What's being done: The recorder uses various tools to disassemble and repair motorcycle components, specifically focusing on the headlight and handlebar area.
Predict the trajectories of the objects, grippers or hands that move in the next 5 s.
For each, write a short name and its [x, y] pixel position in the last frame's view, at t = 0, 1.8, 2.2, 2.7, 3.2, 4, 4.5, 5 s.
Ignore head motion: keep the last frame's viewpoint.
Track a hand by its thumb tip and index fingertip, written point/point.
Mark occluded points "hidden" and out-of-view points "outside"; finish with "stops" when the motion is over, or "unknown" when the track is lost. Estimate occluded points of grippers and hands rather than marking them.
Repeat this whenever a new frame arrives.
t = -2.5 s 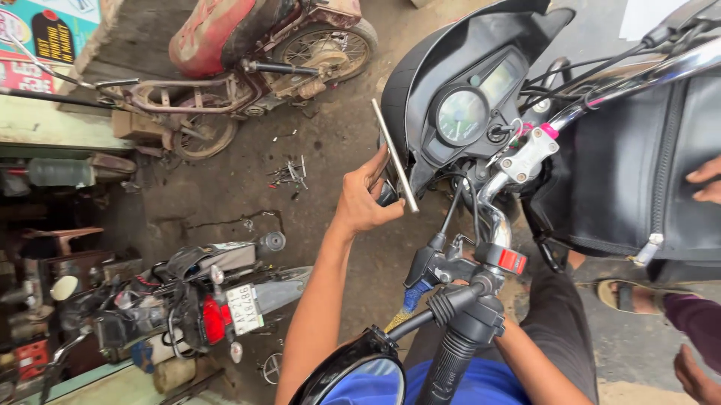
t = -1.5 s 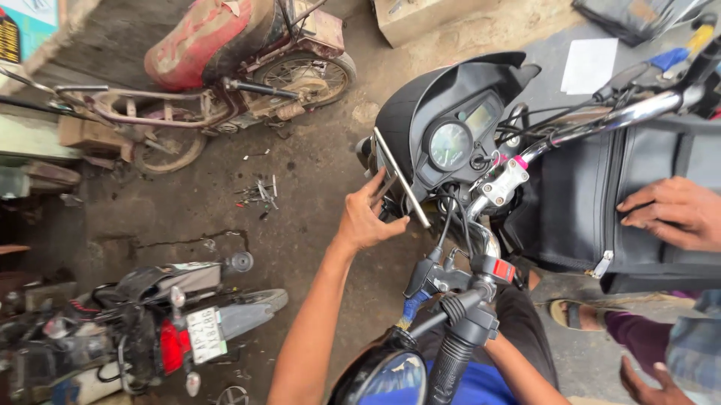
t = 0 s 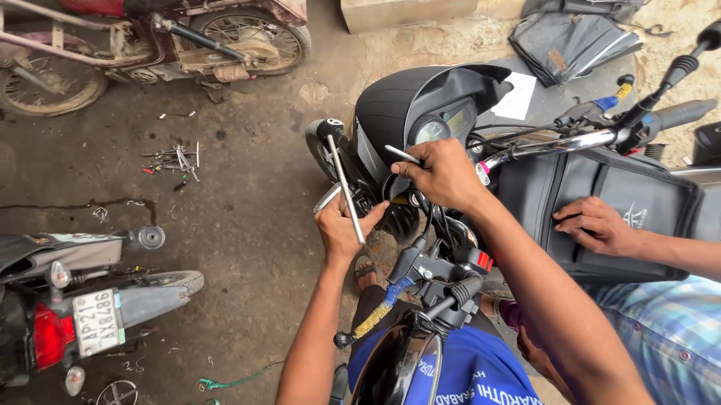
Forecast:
T-handle socket wrench with yellow sleeve: [346, 189] [219, 316] [211, 320] [216, 313] [215, 315] [179, 309] [178, 309] [155, 328]
green-handled screwdriver: [408, 158] [314, 329] [266, 305] [254, 295] [255, 293] [253, 296] [255, 304] [233, 316]
small silver bolt with washer: hidden [232, 309] [216, 307] hidden hidden [221, 297] [206, 302] [204, 319]
left hand: [384, 202]/[357, 212] [208, 279]/[244, 249] [216, 291]/[222, 252] [206, 275]/[231, 250] [191, 264]/[205, 260] [207, 321]/[209, 294] [207, 309]/[207, 301] [195, 334]/[190, 325]
right hand: [392, 167]/[405, 163] [307, 333]/[299, 316] [246, 305]/[246, 298] [239, 299]/[243, 291] [238, 290]/[240, 282] [234, 298]/[238, 295] [236, 296]/[239, 288] [219, 318]/[221, 311]

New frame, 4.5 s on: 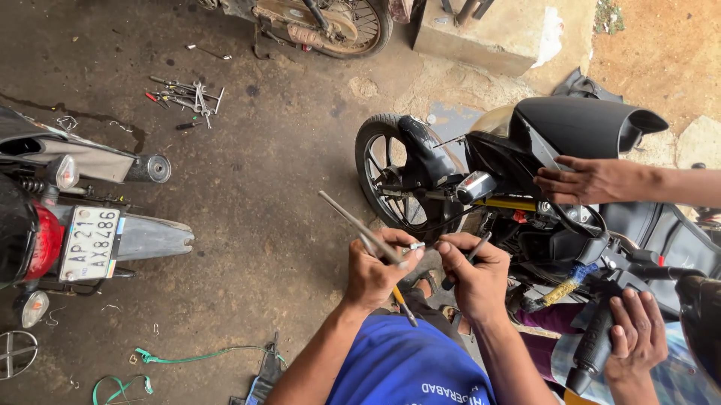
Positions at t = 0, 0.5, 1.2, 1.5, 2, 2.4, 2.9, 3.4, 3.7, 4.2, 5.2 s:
T-handle socket wrench with yellow sleeve: [375, 245] [366, 257] [380, 259] [387, 253] [436, 238] [444, 206] [502, 118] [570, 113] [595, 126] [602, 128] [314, 167]
green-handled screwdriver: [467, 259] [461, 263] [474, 262] [480, 263] [545, 285] [508, 289] [522, 254] [532, 230] [524, 234] [514, 239] [480, 234]
small silver bolt with washer: [417, 245] [426, 260] [437, 262] [440, 260] [505, 278] [514, 253] [522, 229] [528, 212] hidden hidden [464, 223]
left hand: [419, 252]/[415, 245] [425, 272]/[417, 262] [426, 270]/[430, 262] [430, 264]/[435, 254] [479, 272]/[468, 269] [467, 189]/[449, 220] [534, 116]/[514, 127] [597, 131]/[609, 118] [621, 143]/[631, 129] [622, 146]/[630, 137] [334, 151]/[330, 161]
right hand: [442, 248]/[443, 241] [439, 263]/[439, 257] [436, 270]/[437, 258] [439, 269]/[440, 254] [504, 284]/[505, 276] [485, 283]/[486, 268] [482, 226]/[478, 220] [528, 210]/[536, 208] [517, 218]/[525, 214] [508, 223]/[508, 216] [463, 224]/[462, 219]

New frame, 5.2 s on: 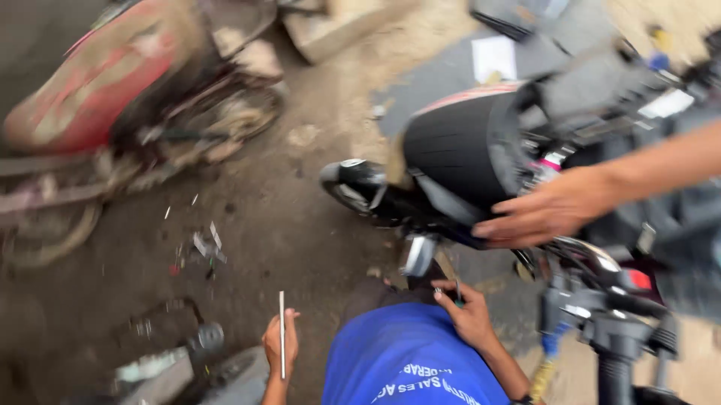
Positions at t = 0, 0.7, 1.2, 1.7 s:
T-handle socket wrench with yellow sleeve: [282, 334] outside outside outside
green-handled screwdriver: [458, 292] outside outside outside
small silver bolt with washer: [437, 291] outside outside hidden
left hand: [287, 307]/[293, 309] outside outside outside
right hand: [436, 296]/[433, 286] outside outside outside

